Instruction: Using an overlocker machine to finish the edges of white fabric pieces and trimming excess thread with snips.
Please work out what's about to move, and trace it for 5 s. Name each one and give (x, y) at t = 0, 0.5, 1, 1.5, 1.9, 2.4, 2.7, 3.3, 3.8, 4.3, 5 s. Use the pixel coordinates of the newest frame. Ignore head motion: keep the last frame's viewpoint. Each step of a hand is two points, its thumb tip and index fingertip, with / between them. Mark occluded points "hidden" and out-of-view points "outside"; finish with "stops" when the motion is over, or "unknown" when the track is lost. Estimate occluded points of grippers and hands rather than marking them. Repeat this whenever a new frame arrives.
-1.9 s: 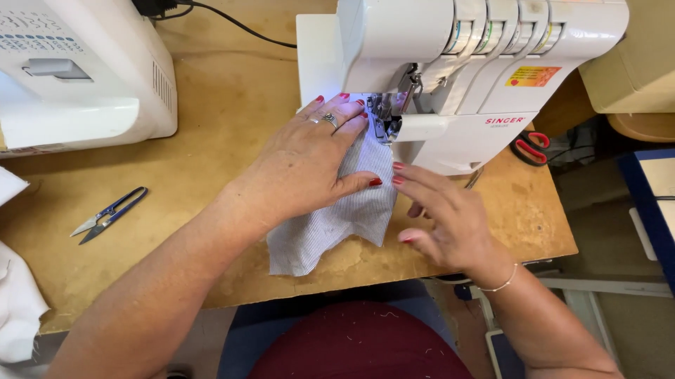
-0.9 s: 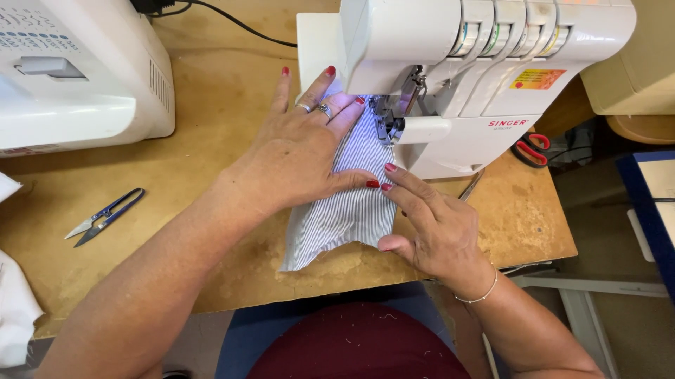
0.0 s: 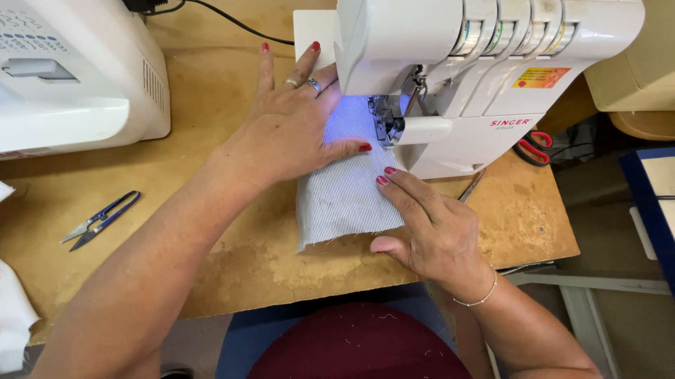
striped fabric scrap: (346, 177) (356, 153) (351, 138) (343, 120) (338, 115) (336, 108) (332, 99) (316, 88) (286, 99) (284, 154) (262, 153)
left hand: (370, 148)/(344, 80) (373, 181)/(358, 117) (376, 174)/(354, 104) (364, 146)/(353, 90) (365, 149)/(345, 96) (363, 136)/(347, 80) (363, 126)/(347, 67) (346, 99)/(332, 39) (291, 92)/(291, 90) (269, 139)/(259, 105) (134, 205)/(116, 166)
right hand: (370, 250)/(382, 183) (369, 251)/(383, 190) (369, 246)/(384, 186) (368, 232)/(383, 175) (382, 230)/(393, 183) (496, 198)/(489, 197) (507, 187)/(501, 183) (499, 194)/(494, 194) (510, 194)/(507, 184) (518, 202)/(515, 193) (475, 251)/(466, 238)

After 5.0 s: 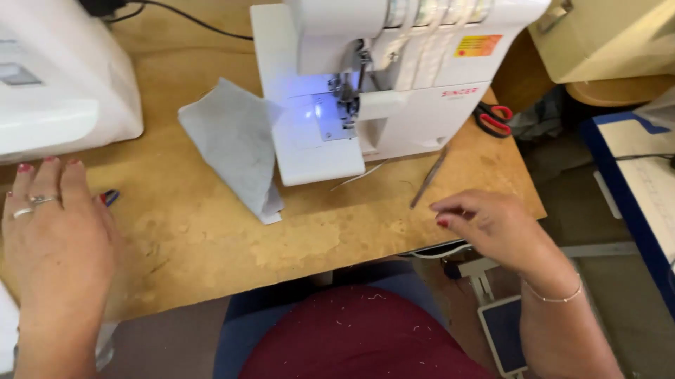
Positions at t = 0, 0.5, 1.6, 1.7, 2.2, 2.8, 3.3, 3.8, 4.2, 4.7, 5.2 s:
striped fabric scrap: (234, 142) (234, 142) (209, 122) (206, 120) (210, 117) (236, 87) (276, 96) (276, 95) (269, 80) (78, 173) (304, 103)
blue thread snips: (108, 198) (224, 302) (310, 124) (309, 120) (297, 112) (361, 192) (443, 192) (440, 190) (445, 190) (486, 189) (482, 181)
left hand: (111, 200)/(88, 162) (222, 259)/(231, 254) (261, 125)/(261, 127) (260, 124)/(257, 134) (255, 125)/(256, 127) (221, 41)/(229, 41) (318, 82)/(342, 68) (311, 87)/(344, 69) (279, 33)/(300, 23) outside/(12, 125) outside
right hand: (442, 215)/(434, 205) (298, 307)/(274, 267) (321, 136)/(325, 107) (317, 131)/(325, 110) (311, 120)/(326, 123) (361, 198)/(363, 173) (436, 195)/(446, 181) (432, 195)/(444, 181) (436, 193)/(448, 180) (473, 193)/(485, 177) (471, 188)/(483, 169)

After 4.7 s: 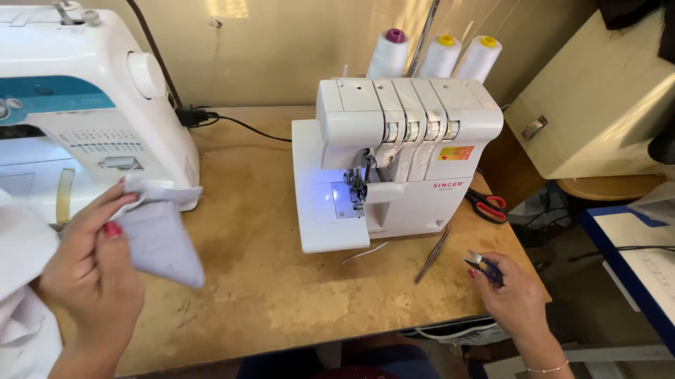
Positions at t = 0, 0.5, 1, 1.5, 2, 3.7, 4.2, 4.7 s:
striped fabric scrap: (160, 232) (319, 188) (281, 193) (456, 354) (435, 155) hidden hidden hidden
small folded white fabric piece: (19, 242) (19, 242) (19, 242) (19, 242) (19, 242) (19, 242) outside (160, 371)
left hand: (116, 221)/(136, 197) (287, 117)/(305, 94) (261, 146)/(282, 165) (458, 359)/(465, 340) (304, 331)/(311, 325) (107, 313)/(110, 315) outside outside/(59, 369)
right hand: (474, 271)/(484, 256) (471, 266)/(482, 249) (474, 268)/(472, 248) (413, 372)/(400, 316) (468, 164)/(469, 159) unknown

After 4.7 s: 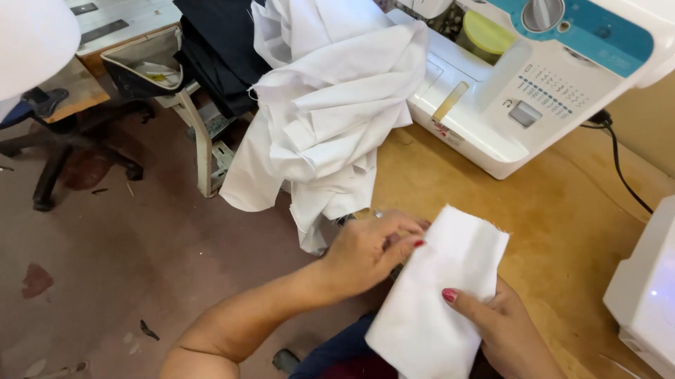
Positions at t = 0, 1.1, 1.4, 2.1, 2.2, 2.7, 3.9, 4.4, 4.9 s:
large white fabric garment: (322, 111) (363, 125) (419, 161) (387, 174) (399, 168) (526, 179) (632, 363) (542, 357) outside
left hand: (414, 234)/(413, 230) (304, 38)/(320, 39) (329, 4)/(333, 12) (421, 53)/(381, 55) (431, 45)/(400, 41) (469, 130)/outside outside (673, 326)/(666, 290) outside
right hand: (447, 293)/(443, 264) (436, 144)/(445, 126) (516, 193)/(528, 168) (466, 88)/(454, 86) (499, 69)/(480, 67) outside outside outside outside

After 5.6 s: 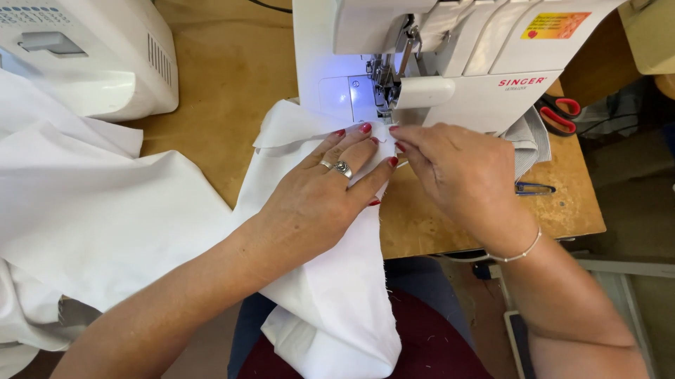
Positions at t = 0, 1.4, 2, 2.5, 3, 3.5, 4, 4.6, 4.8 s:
large white fabric garment: (322, 263) (332, 247) (337, 244) (339, 244) (342, 245) (337, 250) (332, 242) (330, 230) (331, 216)
left hand: (376, 190)/(389, 159) (371, 169)/(374, 144) (391, 204)/(383, 130) (399, 216)/(384, 127) (405, 209)/(384, 116) (391, 243)/(387, 153) (393, 227)/(390, 135) (396, 226)/(388, 130) (401, 247)/(380, 148)
right hand: (407, 139)/(400, 132) (405, 138)/(398, 113) (403, 141)/(397, 113) (394, 176)/(399, 186) (390, 189)/(393, 215) (388, 186)/(374, 190) (389, 181)/(378, 185) (392, 183)/(384, 180) (389, 185)/(379, 182)

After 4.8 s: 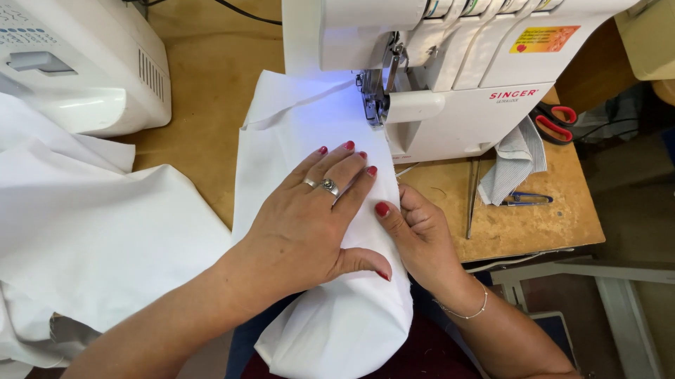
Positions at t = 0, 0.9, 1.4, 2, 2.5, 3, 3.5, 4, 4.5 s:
large white fabric garment: (322, 237) (331, 238) (319, 207) (302, 213) (304, 208) (298, 204) (297, 194) (291, 186) (286, 183)
left hand: (393, 271)/(371, 169) (373, 228)/(360, 134) (306, 219)/(256, 142) (208, 201)/(208, 206) (208, 183)/(210, 186) (207, 163)/(206, 166) (205, 145)/(205, 146) (217, 141)/(194, 119) (235, 191)/(213, 147)
right hand: (382, 204)/(372, 201) (377, 218)/(371, 228) (372, 220)/(362, 218) (366, 220)/(357, 211) (369, 221)/(358, 213) (370, 219)/(358, 212) (371, 217)/(357, 215) (371, 216)/(359, 216) (373, 213)/(359, 207)

